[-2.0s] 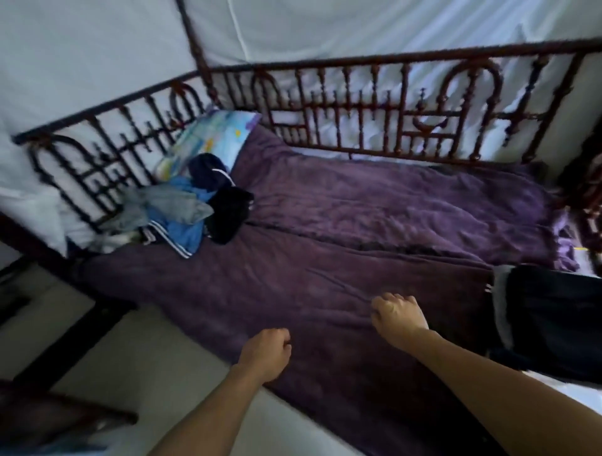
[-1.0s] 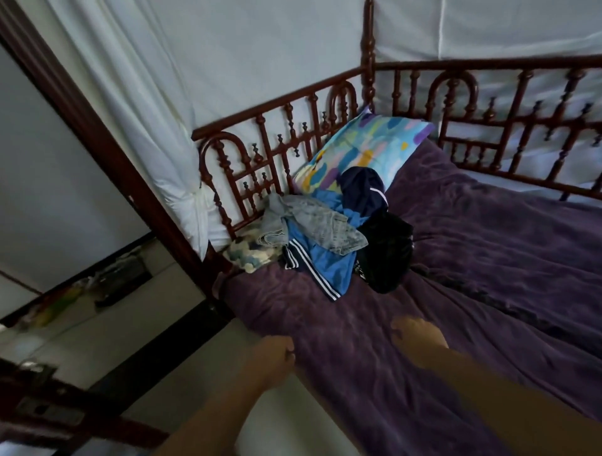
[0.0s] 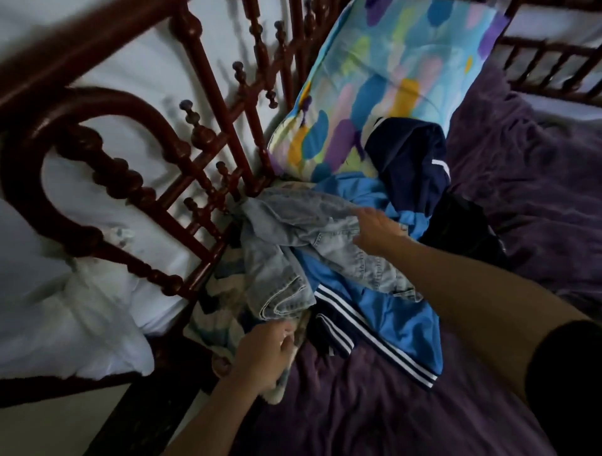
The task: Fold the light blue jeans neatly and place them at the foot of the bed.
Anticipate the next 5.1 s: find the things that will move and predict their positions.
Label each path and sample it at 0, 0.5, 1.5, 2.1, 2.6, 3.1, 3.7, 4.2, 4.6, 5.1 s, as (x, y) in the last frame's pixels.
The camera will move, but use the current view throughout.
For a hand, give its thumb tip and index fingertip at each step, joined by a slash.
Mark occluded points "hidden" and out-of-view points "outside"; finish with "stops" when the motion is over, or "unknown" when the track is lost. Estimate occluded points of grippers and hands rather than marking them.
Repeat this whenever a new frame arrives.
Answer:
light blue jeans: (310, 235) (337, 241) (378, 280) outside hidden outside outside outside outside outside
left hand: (293, 330)/(294, 327) (349, 236)/(347, 240) (436, 229)/(438, 225) unknown
right hand: (358, 235)/(355, 210) (383, 359)/(384, 340) (536, 345)/(539, 326) unknown

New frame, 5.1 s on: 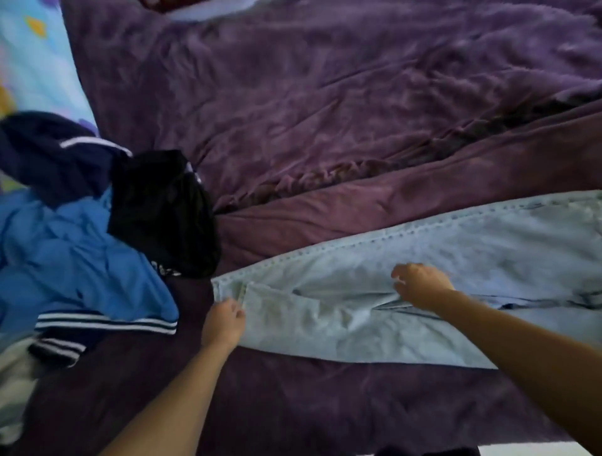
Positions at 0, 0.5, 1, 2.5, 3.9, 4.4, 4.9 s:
light blue jeans: (442, 301) (385, 292) (405, 287) (405, 287) (431, 270) (424, 256) (433, 257)
left hand: (240, 311)/(238, 311) (217, 258)/(215, 261) (275, 281)/(276, 255) (386, 425)/(384, 406) (460, 231)/(451, 233) (426, 207)/(418, 209) (358, 299)/(349, 286)
right hand: (396, 281)/(392, 275) (345, 223)/(345, 222) (333, 273)/(331, 257) (552, 426)/(544, 417) outside (599, 206)/outside (527, 243)/(518, 224)

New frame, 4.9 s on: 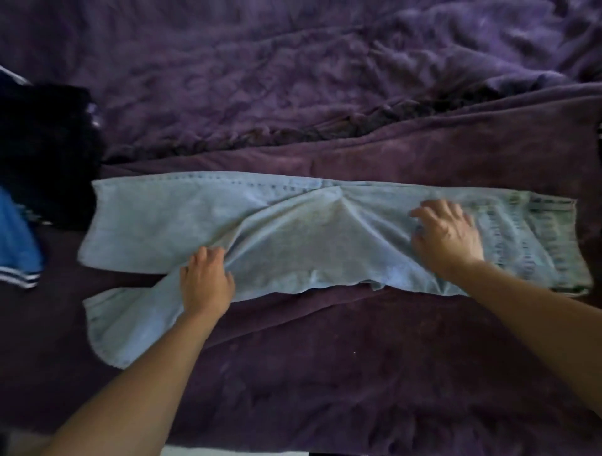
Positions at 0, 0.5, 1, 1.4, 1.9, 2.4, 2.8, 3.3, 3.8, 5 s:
light blue jeans: (320, 240) (258, 241) (262, 232) (265, 229) (266, 228) (312, 226) (351, 239) (351, 236) (306, 231) (248, 218)
left hand: (226, 275)/(221, 259) (139, 317)/(143, 303) (94, 175)/(94, 194) (117, 207)/(104, 203) (110, 227)/(101, 231) (255, 206)/(244, 204) (316, 269)/(312, 254) (330, 287)/(323, 256) (297, 289)/(296, 267) (154, 270)/(165, 265)
right hand: (416, 236)/(413, 214) (276, 215)/(272, 196) (262, 165)/(270, 159) (212, 234)/(218, 208) (206, 234)/(211, 205) (323, 246)/(324, 222) (410, 272)/(411, 258) (530, 244)/(542, 245) (337, 234)/(338, 217) (186, 225)/(209, 210)

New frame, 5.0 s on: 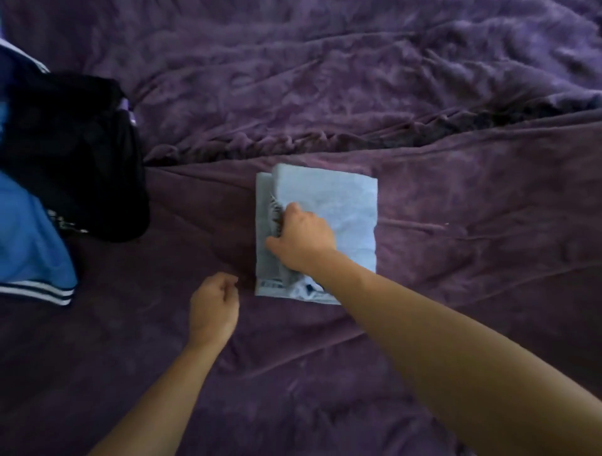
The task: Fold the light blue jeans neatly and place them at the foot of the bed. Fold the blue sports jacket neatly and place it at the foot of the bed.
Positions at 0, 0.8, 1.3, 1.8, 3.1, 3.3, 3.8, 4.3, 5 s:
light blue jeans: (325, 230) (305, 240) (308, 247) (420, 369) hidden outside outside outside hidden
left hand: (227, 286)/(235, 280) (284, 251)/(278, 220) (285, 215)/(275, 193) (349, 311)/(369, 304) outside outside outside outside unknown
right hand: (269, 239)/(290, 223) (334, 223)/(355, 197) (332, 213)/(344, 178) (472, 387)/(494, 368) unknown

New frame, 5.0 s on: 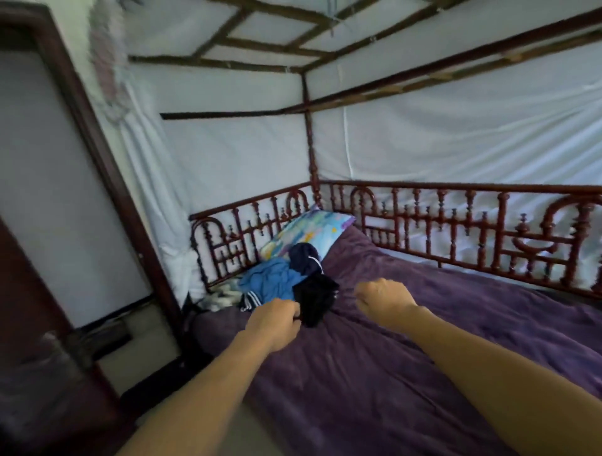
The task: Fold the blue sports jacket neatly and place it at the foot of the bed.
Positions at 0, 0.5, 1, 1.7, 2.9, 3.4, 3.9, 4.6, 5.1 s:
blue sports jacket with navy sleeves: (277, 277) (277, 277) (277, 277) (277, 277) (273, 306) (262, 328) (265, 325) (260, 314) (264, 284)
left hand: (300, 316)/(296, 317) (167, 297)/(167, 298) (157, 267)/(157, 269) (205, 252)/(205, 255) (252, 259)/(255, 257) (247, 294)/(257, 290) (235, 293)/(233, 289) (259, 275)/(268, 264) (271, 260)/(270, 257)
right hand: (355, 295)/(358, 296) (224, 273)/(228, 275) (205, 252)/(208, 252) (245, 251)/(247, 253) (261, 300)/(263, 304) (288, 282)/(301, 287) (296, 321)/(305, 323) (271, 291)/(273, 291) (274, 251)/(274, 246)

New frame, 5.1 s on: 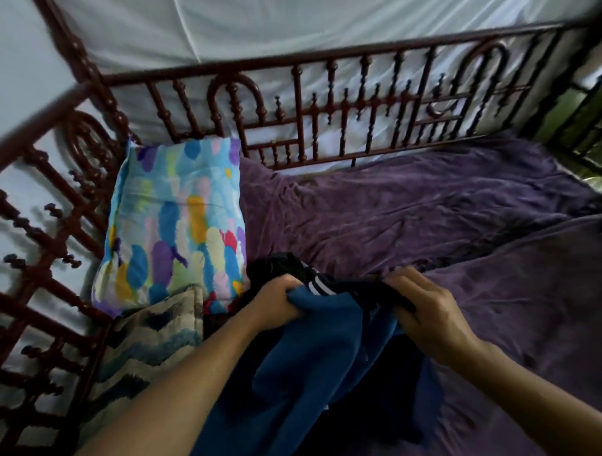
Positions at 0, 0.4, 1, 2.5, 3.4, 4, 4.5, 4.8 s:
blue sports jacket with navy sleeves: (315, 367) (368, 326) (520, 365) (545, 348) (524, 323) (534, 331) (533, 336) (542, 340)
left hand: (302, 312)/(302, 310) (268, 222)/(279, 191) (346, 68)/(334, 93) (459, 325)/(440, 307) (409, 269)/(402, 270) (452, 379)/(430, 364) outside (489, 410)/(493, 431)
right hand: (395, 299)/(379, 287) (494, 238)/(484, 231) outside (522, 296)/(504, 280) (516, 262)/(509, 261) (569, 409)/(546, 381) (588, 392)/(576, 393) outside/(588, 446)

